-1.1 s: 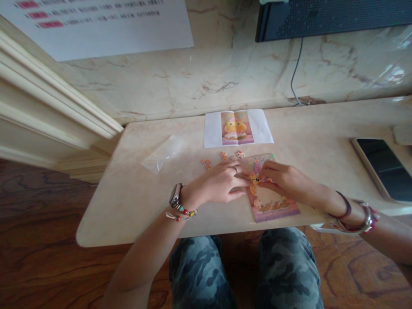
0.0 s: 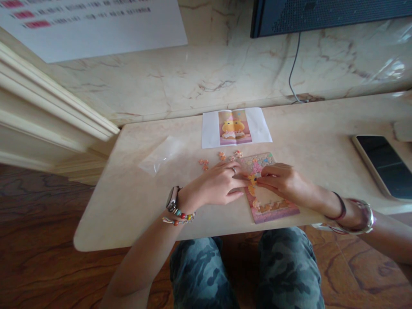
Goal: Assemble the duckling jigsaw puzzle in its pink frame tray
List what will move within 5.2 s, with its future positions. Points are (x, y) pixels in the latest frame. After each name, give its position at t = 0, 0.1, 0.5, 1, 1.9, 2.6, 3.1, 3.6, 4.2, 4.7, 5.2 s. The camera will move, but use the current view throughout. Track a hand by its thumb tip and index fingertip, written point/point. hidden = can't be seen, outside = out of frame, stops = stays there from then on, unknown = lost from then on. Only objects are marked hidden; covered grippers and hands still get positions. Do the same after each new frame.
yellow puzzle piece with black eye: hidden hidden hidden (217, 177) (216, 173) (256, 169) (263, 172) (264, 177) stops
left hand: (242, 193)/(250, 188) (243, 192)/(249, 189) (246, 189)/(248, 188) (211, 175)/(213, 173) (198, 162)/(198, 167) (248, 187)/(256, 180) (250, 191)/(259, 181) (250, 192)/(258, 182) (251, 194)/(260, 185) (251, 193)/(259, 184) (230, 164)/(241, 151)
right hand: (262, 183)/(262, 186) (263, 186)/(264, 188) (266, 185)/(261, 186) (238, 178)/(238, 185) (219, 172)/(219, 173) (263, 173)/(256, 175) (268, 177)/(261, 178) (265, 181)/(262, 182) (280, 187)/(274, 192) (277, 186)/(272, 190) (270, 176)/(268, 182)

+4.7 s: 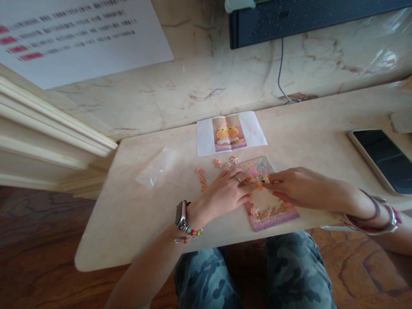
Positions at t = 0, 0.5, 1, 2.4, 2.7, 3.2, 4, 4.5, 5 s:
pink and yellow puzzle piece: (225, 181) (225, 181) (222, 179) (252, 174) (252, 175) (257, 177) stops
left hand: (250, 199)/(257, 189) (225, 172)/(235, 158) (198, 174)/(203, 170) (245, 197)/(253, 184) (246, 196)/(255, 183) (246, 195)/(253, 183) (217, 169)/(220, 164) (189, 174)/(192, 174) (189, 174)/(193, 175)
right hand: (275, 190)/(271, 194) (266, 181)/(265, 187) (226, 180)/(230, 185) (257, 174)/(254, 179) (258, 174)/(254, 181) (264, 173)/(263, 182) (258, 165)/(254, 170) (213, 173)/(208, 174) (206, 169)/(206, 168)

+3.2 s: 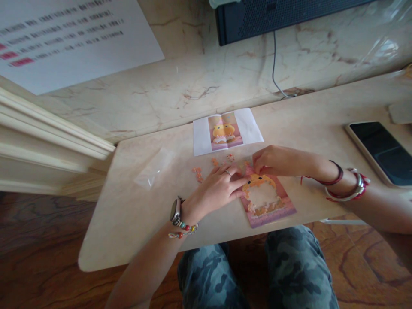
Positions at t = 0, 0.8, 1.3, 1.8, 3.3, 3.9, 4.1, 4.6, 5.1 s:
orange-yellow puzzle piece: (215, 161) hidden hidden hidden (216, 161) (249, 182) (249, 183) stops
left hand: (243, 193)/(250, 181) (214, 168)/(217, 163) (186, 174)/(190, 174) (186, 174)/(190, 174) (199, 176)/(199, 173) (226, 186)/(230, 181) (236, 196)/(245, 189) stops
right hand: (260, 171)/(260, 179) (254, 162)/(251, 168) (210, 172)/(205, 173) (203, 169)/(204, 167) (217, 163)/(216, 159) (257, 183)/(252, 186) (256, 184)/(251, 189) (254, 189)/(248, 195) (255, 186)/(247, 188)

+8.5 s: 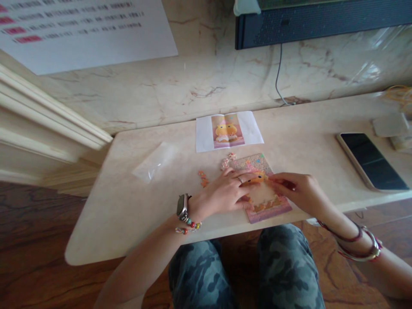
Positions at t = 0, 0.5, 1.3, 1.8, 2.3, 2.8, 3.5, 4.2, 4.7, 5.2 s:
yellow puzzle piece: hidden hidden hidden hidden (223, 186) (223, 186) (223, 186) (224, 186) (251, 181) (252, 185)
left hand: (254, 206)/(262, 189) (252, 207)/(263, 189) (251, 207)/(263, 187) (248, 202)/(259, 184) (223, 174)/(229, 164) (219, 173)/(224, 167) (249, 201)/(258, 191) (199, 167)/(203, 167) (218, 174)/(220, 175) (235, 192)/(243, 186)
right hand: (273, 184)/(267, 183) (272, 186)/(266, 180) (271, 188)/(272, 190) (281, 181)/(277, 181) (271, 181)/(266, 182) (265, 182)/(261, 186) (265, 181)/(264, 184) (224, 188)/(225, 190) (251, 181)/(249, 185) (255, 184)/(252, 187)

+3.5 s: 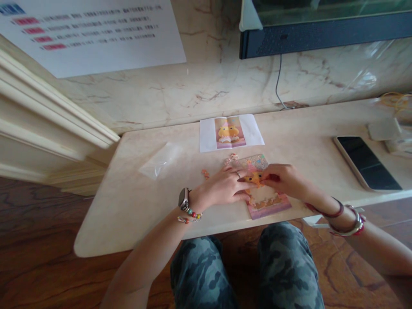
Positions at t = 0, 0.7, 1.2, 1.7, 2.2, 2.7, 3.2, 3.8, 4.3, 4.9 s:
yellow puzzle piece: (226, 184) (226, 184) (252, 179) (253, 184) stops
orange puzzle piece: (208, 181) (208, 181) (208, 181) (208, 181) (208, 181) (208, 181) (208, 181) (208, 181) (214, 183) (262, 174)
orange and white puzzle piece: (212, 188) (212, 188) (212, 188) (212, 188) (212, 188) (212, 188) (212, 188) (220, 191) stops
left hand: (250, 198)/(259, 189) (202, 166)/(206, 166) (221, 173)/(222, 174) (237, 190)/(245, 185) (241, 199)/(249, 189) (244, 198)/(247, 189) (211, 169)/(215, 168) (197, 168)/(202, 169) (195, 169)/(204, 169) (245, 193)/(250, 188)
right hand: (266, 180)/(264, 184) (227, 186)/(227, 188) (253, 180)/(250, 183) (256, 183)/(253, 186) (258, 181)/(255, 186) (264, 194)/(253, 194) (233, 174)/(228, 178) (219, 187)/(219, 191) (220, 183)/(218, 187) (268, 176)/(264, 179)

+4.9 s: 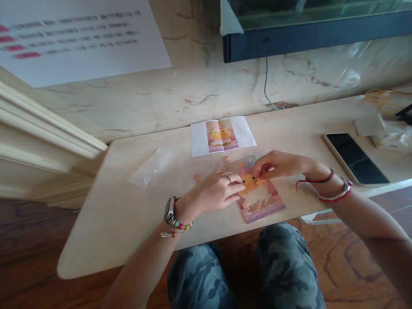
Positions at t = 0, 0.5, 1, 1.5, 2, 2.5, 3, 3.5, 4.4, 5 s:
orange puzzle piece: (255, 176) (254, 180) (258, 183) (259, 183) (258, 182) (255, 186) hidden hidden hidden hidden
orange and pink puzzle piece: (198, 179) (198, 179) (198, 179) (198, 179) (198, 179) (198, 179) (194, 179) (209, 177) (247, 191) (247, 192)
left hand: (239, 197)/(244, 191) (247, 203)/(255, 193) (248, 203)/(258, 191) (248, 204)/(258, 191) (250, 202)/(256, 190) (203, 174)/(203, 174) (186, 181)/(189, 179) (193, 183)/(192, 181) (239, 211)/(242, 201) (237, 215)/(242, 202)
right hand: (261, 178)/(257, 181) (259, 180)/(254, 186) (263, 183)/(261, 189) (268, 180)/(269, 188) (274, 190)/(261, 189) (228, 160)/(221, 160) (201, 181)/(197, 182) (217, 178)/(210, 177) (255, 194)/(250, 198) (256, 195)/(249, 197)

